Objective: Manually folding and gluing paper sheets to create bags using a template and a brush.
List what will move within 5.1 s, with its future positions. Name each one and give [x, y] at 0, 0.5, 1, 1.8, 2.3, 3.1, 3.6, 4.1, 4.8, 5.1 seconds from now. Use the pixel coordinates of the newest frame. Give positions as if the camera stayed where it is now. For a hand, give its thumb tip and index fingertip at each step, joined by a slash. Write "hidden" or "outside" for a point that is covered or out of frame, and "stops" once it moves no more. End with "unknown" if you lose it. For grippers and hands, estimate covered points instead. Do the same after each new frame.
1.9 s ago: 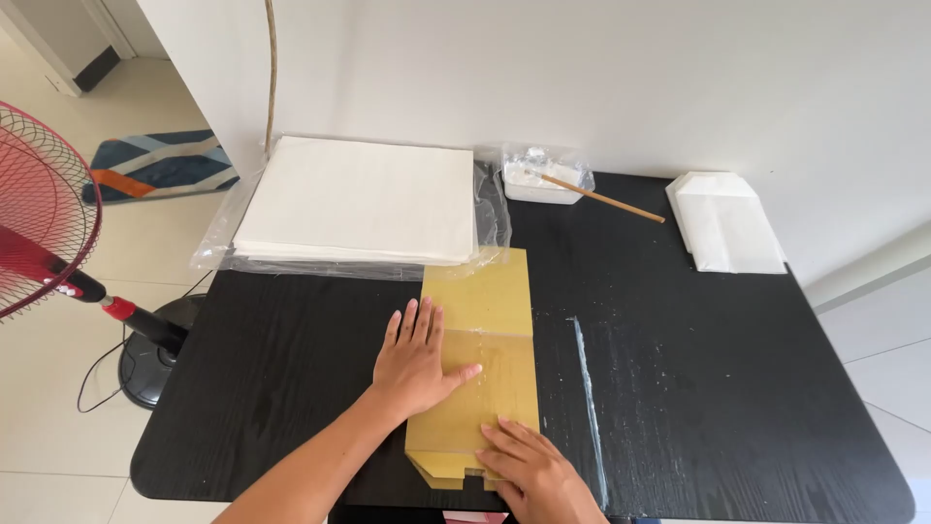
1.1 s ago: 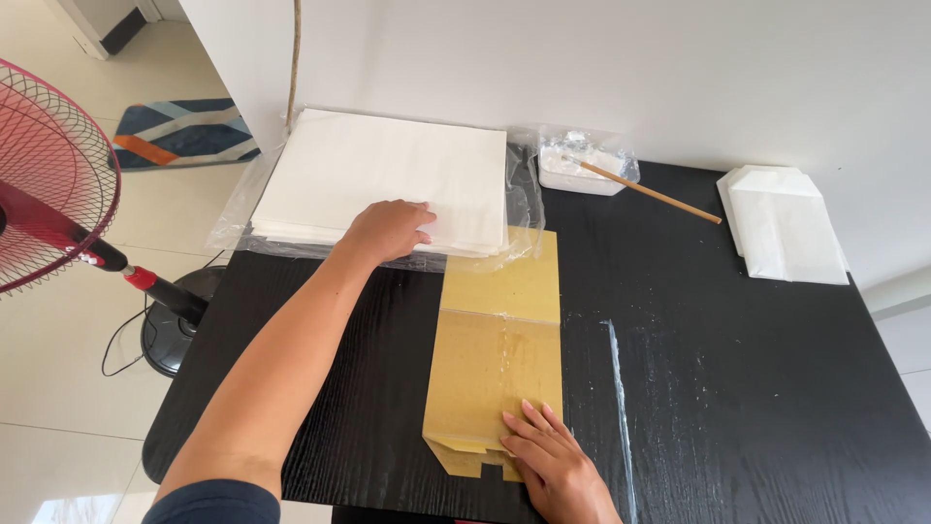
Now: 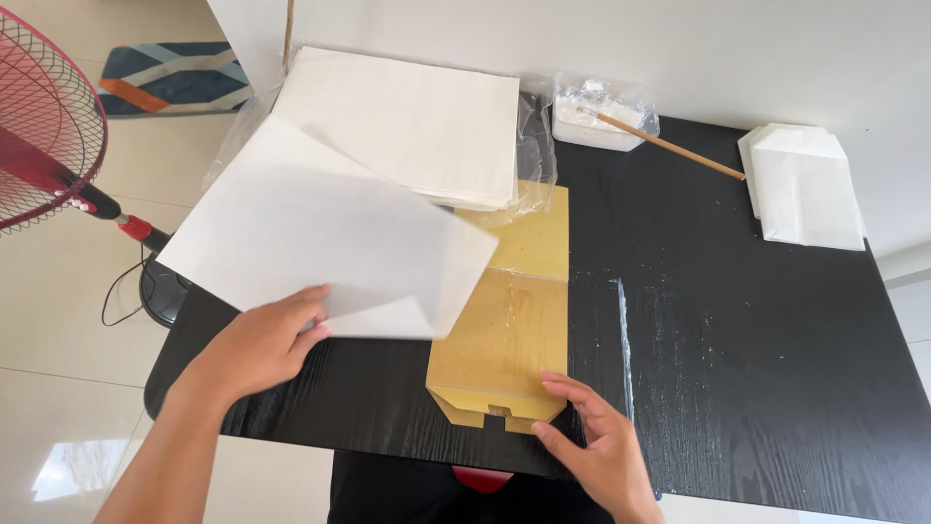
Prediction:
white paper sheet: [327, 237] [271, 337] [345, 383] [440, 363] [457, 363] [468, 358] stops
left hand: [322, 328]/[327, 303] [255, 431]/[230, 455] [383, 439]/[363, 461] [410, 374]/[409, 332] [425, 376]/[422, 331] [427, 374]/[430, 327] [427, 377]/[431, 329] [429, 377]/[433, 328] [430, 377]/[431, 327] [430, 376]/[412, 321]
right hand: [539, 427]/[543, 388] [553, 406]/[547, 395] [542, 399]/[540, 389] [534, 402]/[529, 396] [537, 393]/[535, 389] [536, 395]/[532, 392] [536, 394]/[535, 390] [537, 395]/[534, 390] [538, 392]/[536, 386] [540, 385]/[535, 381]

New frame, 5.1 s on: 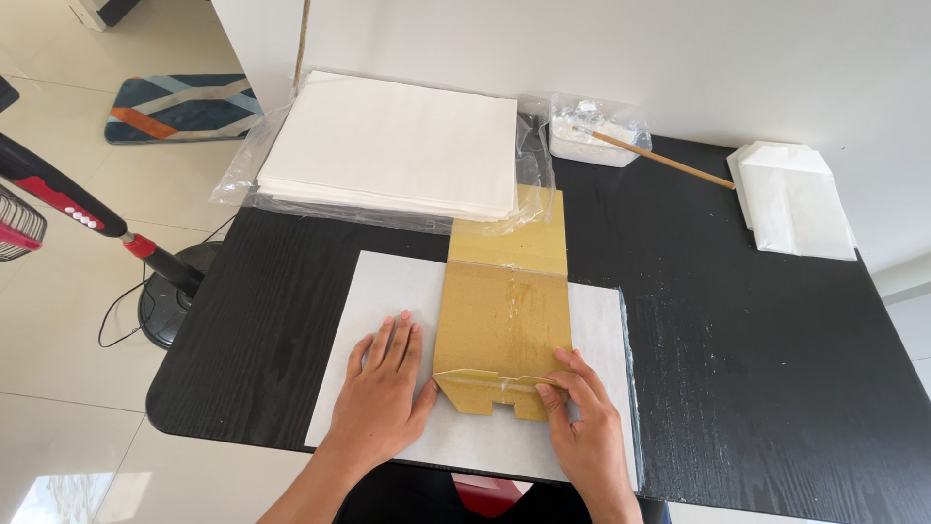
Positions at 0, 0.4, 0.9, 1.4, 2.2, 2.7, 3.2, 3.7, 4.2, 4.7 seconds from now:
white paper sheet: [477, 361] [477, 361] [477, 361] [477, 361] [477, 361] [480, 367] [489, 371] [499, 368] [507, 366] [508, 368]
left hand: [434, 383]/[417, 328] [425, 378]/[417, 329] [425, 378]/[417, 328] [426, 379]/[417, 329] [422, 463]/[390, 334] [347, 424]/[328, 347] [397, 352]/[342, 297] [416, 367]/[357, 375] [454, 323]/[446, 294] [509, 331]/[476, 288]
right hand: [545, 390]/[540, 386] [541, 393]/[538, 391] [538, 398]/[533, 396] [538, 402]/[530, 402] [539, 415]/[541, 421] [525, 428]/[528, 399] [522, 428]/[529, 419] [521, 430]/[528, 413] stops

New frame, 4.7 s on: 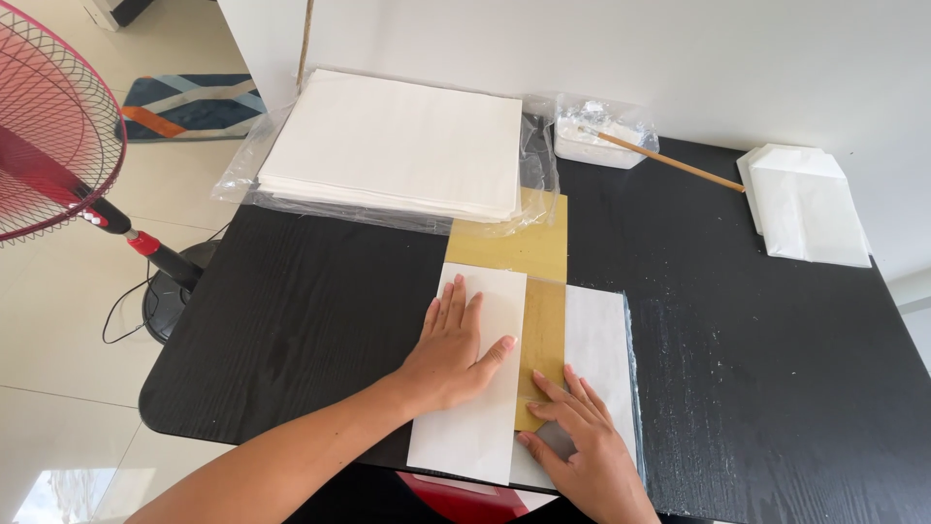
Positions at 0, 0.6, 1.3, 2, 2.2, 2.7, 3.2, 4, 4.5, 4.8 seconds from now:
left hand: [511, 338]/[478, 293] [499, 332]/[482, 275] [511, 335]/[495, 280] [505, 319]/[473, 267] [504, 314]/[467, 264] [506, 313]/[478, 263] [510, 321]/[491, 272] [499, 322]/[504, 267] [506, 388]/[500, 331] [499, 445]/[488, 364]
right hand: [522, 438]/[527, 417] [530, 437]/[525, 417] [524, 442]/[525, 424] [513, 387]/[523, 372] [515, 387]/[525, 369] [523, 383]/[536, 363] [529, 382]/[536, 361] [517, 314]/[535, 304] [524, 307]/[533, 292] [523, 308]/[524, 296]

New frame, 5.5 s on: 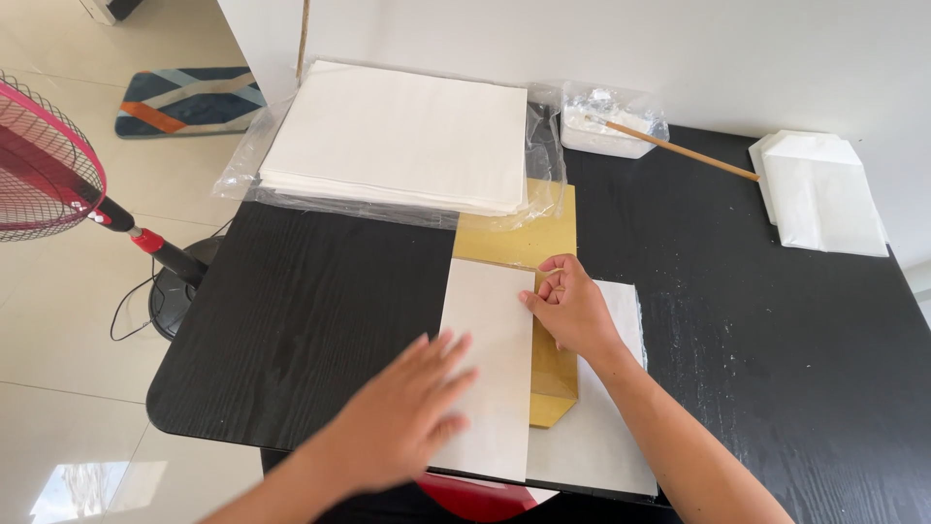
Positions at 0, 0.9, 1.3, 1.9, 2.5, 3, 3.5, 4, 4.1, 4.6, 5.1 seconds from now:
left hand: [466, 421]/[477, 371] [522, 369]/[502, 288] [523, 365]/[502, 286] [522, 365]/[502, 284] [516, 399]/[516, 333] outside/[470, 425] [467, 447]/[476, 403] [540, 374]/[532, 279] stops
right hand: [524, 295]/[540, 276] [533, 295]/[547, 274] [537, 318]/[556, 266] [528, 327]/[552, 275] [514, 349]/[549, 278] [514, 349]/[550, 273] [514, 351]/[552, 275] [541, 328]/[553, 278] [558, 312]/[560, 272] [585, 332]/[595, 278] [578, 315]/[597, 269]

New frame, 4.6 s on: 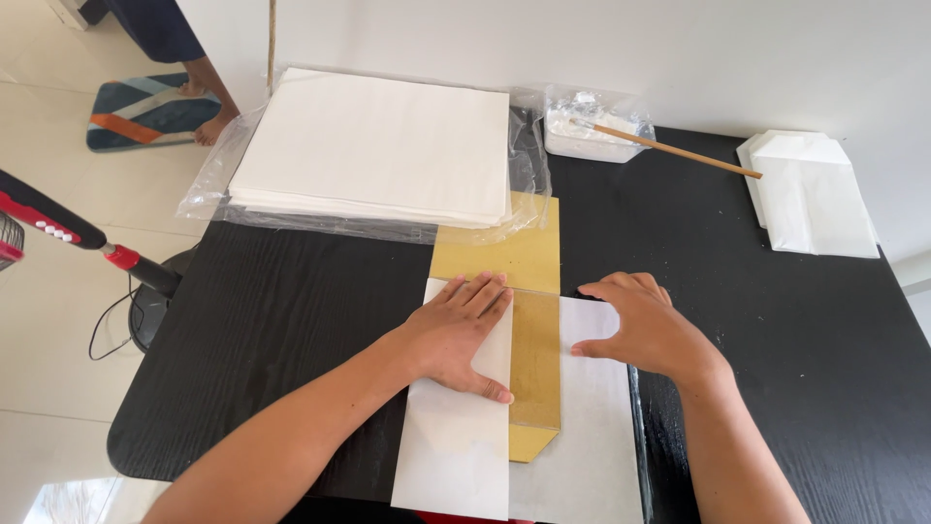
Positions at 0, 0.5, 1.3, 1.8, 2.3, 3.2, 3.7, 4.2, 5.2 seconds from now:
white paper sheet: [512, 400] [515, 402] [515, 401] [495, 405] stops
left hand: [518, 405]/[510, 299] [520, 404]/[511, 300] [511, 407]/[496, 299] [486, 435]/[480, 310] [489, 433]/[483, 308] [491, 428]/[485, 308] [497, 423]/[483, 309] [504, 423]/[485, 301] [496, 422]/[516, 309]
right hand: [573, 354]/[583, 295] [565, 338]/[584, 286] [578, 346]/[598, 378] [555, 348]/[552, 375] [534, 359]/[523, 371] [534, 365]/[524, 367] [543, 364]/[534, 369] [540, 366]/[538, 374] [528, 416]/[503, 348]

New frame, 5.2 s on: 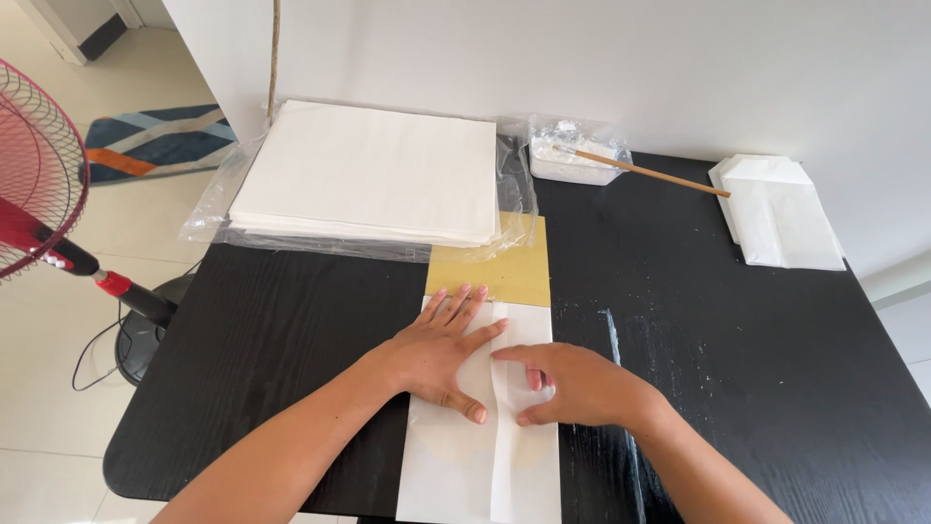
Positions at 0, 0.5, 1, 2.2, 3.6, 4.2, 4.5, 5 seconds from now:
white paper sheet: [483, 410] [478, 408] [482, 409] [481, 409] [518, 422] [516, 418] [518, 414] [517, 401]
left hand: [490, 427]/[507, 321] [506, 398]/[504, 320] [506, 413]/[504, 322] [502, 407]/[504, 321] [598, 453]/[598, 394] [595, 443]/[601, 392] [591, 439]/[601, 389] [590, 435]/[603, 387]
right hand: [520, 422]/[495, 358] [503, 504]/[493, 437] outside/[514, 520] [494, 517]/[506, 470] [607, 442]/[618, 398] [610, 473]/[636, 420] [612, 482]/[635, 425] [667, 238]/[673, 239]

